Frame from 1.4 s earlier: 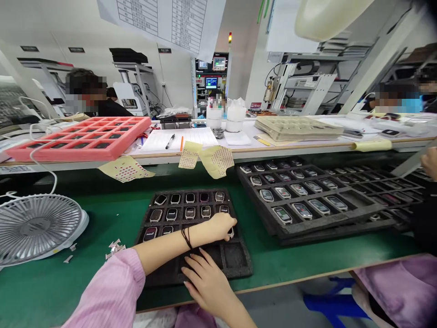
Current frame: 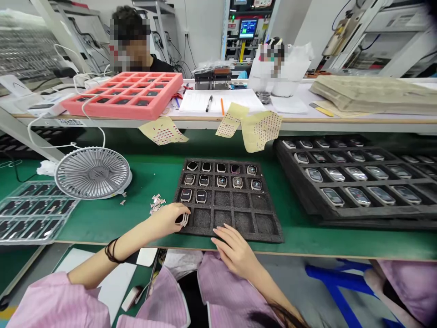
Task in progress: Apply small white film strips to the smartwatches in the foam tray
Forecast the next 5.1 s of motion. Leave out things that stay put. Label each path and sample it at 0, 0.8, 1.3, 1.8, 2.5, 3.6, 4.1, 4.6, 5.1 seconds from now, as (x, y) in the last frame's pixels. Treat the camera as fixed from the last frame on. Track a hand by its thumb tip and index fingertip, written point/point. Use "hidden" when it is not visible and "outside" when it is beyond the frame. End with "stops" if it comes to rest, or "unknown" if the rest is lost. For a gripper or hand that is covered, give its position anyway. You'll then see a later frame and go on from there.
silver smartwatch: hidden (195, 199) (201, 192) (189, 188) (193, 187) (193, 185) (195, 184) (221, 192) (224, 196)
silver smartwatch: hidden (199, 199) (204, 191) (208, 185) (207, 186) (208, 183) (219, 178) (242, 186) (245, 191)
silver smartwatch: (183, 220) (202, 198) (207, 189) (215, 183) (214, 185) (216, 183) (227, 178) (252, 188) (256, 193)
silver smartwatch: (186, 220) (207, 198) (211, 190) (212, 184) (211, 185) (213, 182) (223, 178) (247, 187) (252, 193)
left hand: (176, 222)/(190, 214) (205, 207)/(207, 189) (210, 197)/(212, 182) (194, 174)/(197, 172) (192, 177)/(194, 170) (195, 174)/(198, 167) (200, 179)/(200, 172) (225, 195)/(228, 191) (235, 203)/(237, 184)
right hand: (221, 246)/(210, 240) (206, 198)/(199, 194) (201, 188)/(200, 186) (205, 183)/(203, 182) (203, 184)/(204, 184) (206, 183)/(206, 183) (215, 176)/(214, 173) (239, 185)/(237, 180) (244, 192)/(240, 187)

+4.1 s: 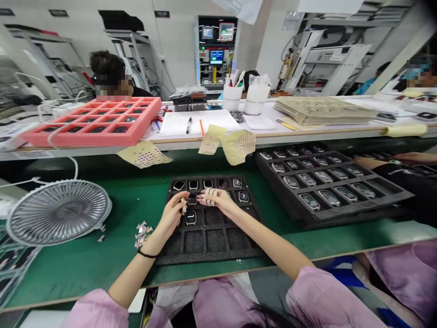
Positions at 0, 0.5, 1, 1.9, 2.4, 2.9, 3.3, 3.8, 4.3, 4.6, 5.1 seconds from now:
silver smartwatch: (183, 206) (211, 210) (214, 215) stops
silver smartwatch: (207, 197) (230, 202) (233, 206) (232, 211) (230, 215) stops
silver smartwatch: (215, 197) (239, 203) (244, 208) (249, 210) (247, 213) stops
silver smartwatch: (211, 197) (235, 203) (239, 208) (237, 225) (236, 234) (199, 237) (171, 238) stops
left hand: (188, 201)/(187, 193) (215, 213)/(217, 209) (226, 222)/(226, 201) (241, 222)/(240, 205) (240, 244)/(241, 225) unknown
right hand: (203, 196)/(202, 193) (227, 203)/(225, 197) (233, 209)/(229, 203) (247, 205)/(243, 199) (254, 201)/(248, 200) (253, 201)/(248, 201) (246, 190)/(243, 190) (236, 182)/(236, 178) (235, 180)/(234, 177) (235, 180)/(233, 176) (244, 178)/(239, 178)

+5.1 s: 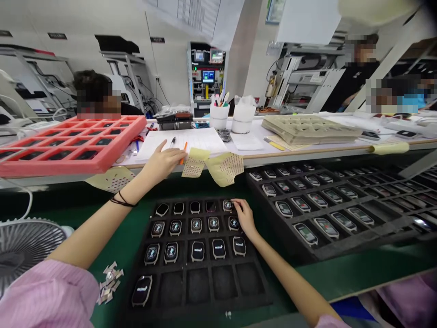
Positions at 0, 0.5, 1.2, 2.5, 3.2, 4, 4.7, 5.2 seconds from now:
orange pry tool: (184, 152) (181, 216) (160, 266) (177, 266) (95, 285) (103, 274) (176, 269) (177, 272)
silver smartwatch: (227, 205) (227, 204) (211, 216) (183, 266) (223, 204) (226, 207) stops
silver smartwatch: (234, 223) (234, 223) (234, 223) (234, 223) (234, 223) (228, 221) (181, 263) (182, 265)
left hand: (179, 158)/(186, 157) (162, 210)/(179, 200) (154, 273)/(166, 277) (169, 274)/(176, 291) (101, 284)/(97, 298) (105, 278)/(110, 272) (169, 275)/(174, 292) (171, 277)/(175, 296)
right hand: (235, 203)/(230, 202) (224, 203)/(226, 202) (205, 211)/(208, 210) (176, 250)/(182, 258) (220, 199)/(223, 201) (223, 219)/(228, 218) (171, 248)/(181, 251) (174, 247)/(182, 254)

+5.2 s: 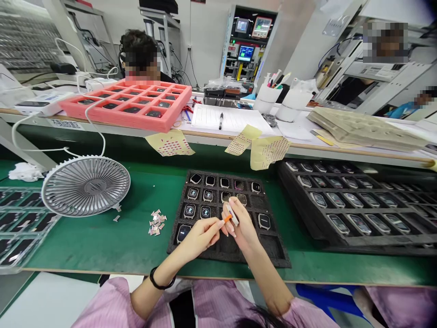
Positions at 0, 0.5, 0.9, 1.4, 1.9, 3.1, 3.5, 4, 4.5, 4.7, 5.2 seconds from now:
orange pry tool: (227, 220) (225, 219) (222, 217) (188, 209) (152, 212) (216, 219) (218, 219) (216, 218) stops
silver smartwatch: (233, 215) (232, 216) (230, 218) (240, 205) (260, 197) (257, 202) stops
silver smartwatch: (242, 199) (242, 199) (242, 199) (242, 199) (242, 199) (223, 215) (225, 215) (221, 217) stops
left hand: (224, 221)/(223, 236) (224, 221)/(223, 236) (221, 218)/(220, 233) (197, 212)/(189, 222) (161, 212)/(154, 210) (216, 220)/(217, 233) stops
right hand: (229, 200)/(231, 208) (228, 202)/(229, 209) (225, 204)/(228, 213) (239, 193)/(240, 199) (255, 193)/(255, 195) (217, 201)/(218, 207) (218, 199)/(221, 206) (216, 200)/(217, 207) (218, 199)/(218, 205) (218, 199)/(216, 205) (214, 203)/(206, 202)

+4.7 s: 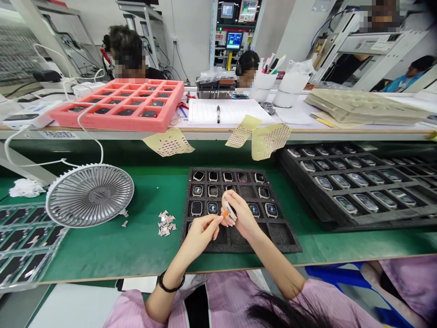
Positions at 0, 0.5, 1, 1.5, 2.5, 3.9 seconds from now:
orange pry tool: (225, 214) (223, 214) (201, 212) (161, 216) (217, 208) (162, 215)
silver smartwatch: (230, 210) (228, 213) (225, 205) (241, 188) (248, 194) hidden
silver smartwatch: (231, 190) (231, 190) (231, 190) (231, 190) (224, 204) (229, 192)
left hand: (223, 216)/(227, 227) (223, 216)/(225, 229) (209, 209)/(203, 222) (171, 214)/(167, 224) (218, 210)/(220, 221) (168, 213)/(168, 216)
right hand: (224, 194)/(223, 200) (221, 199)/(213, 198) (223, 190)/(223, 193) (236, 188)/(236, 186) (217, 191)/(218, 197) (228, 188)/(228, 188)

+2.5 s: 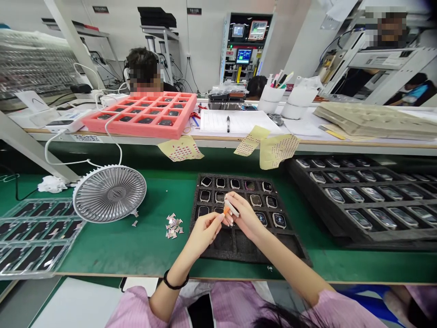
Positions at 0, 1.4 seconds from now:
orange pry tool: (225, 212) (171, 217)
silver smartwatch: (232, 209) (236, 198)
left hand: (226, 214)/(227, 226) (177, 215)/(176, 218)
right hand: (226, 196)/(227, 202) (236, 194)/(236, 194)

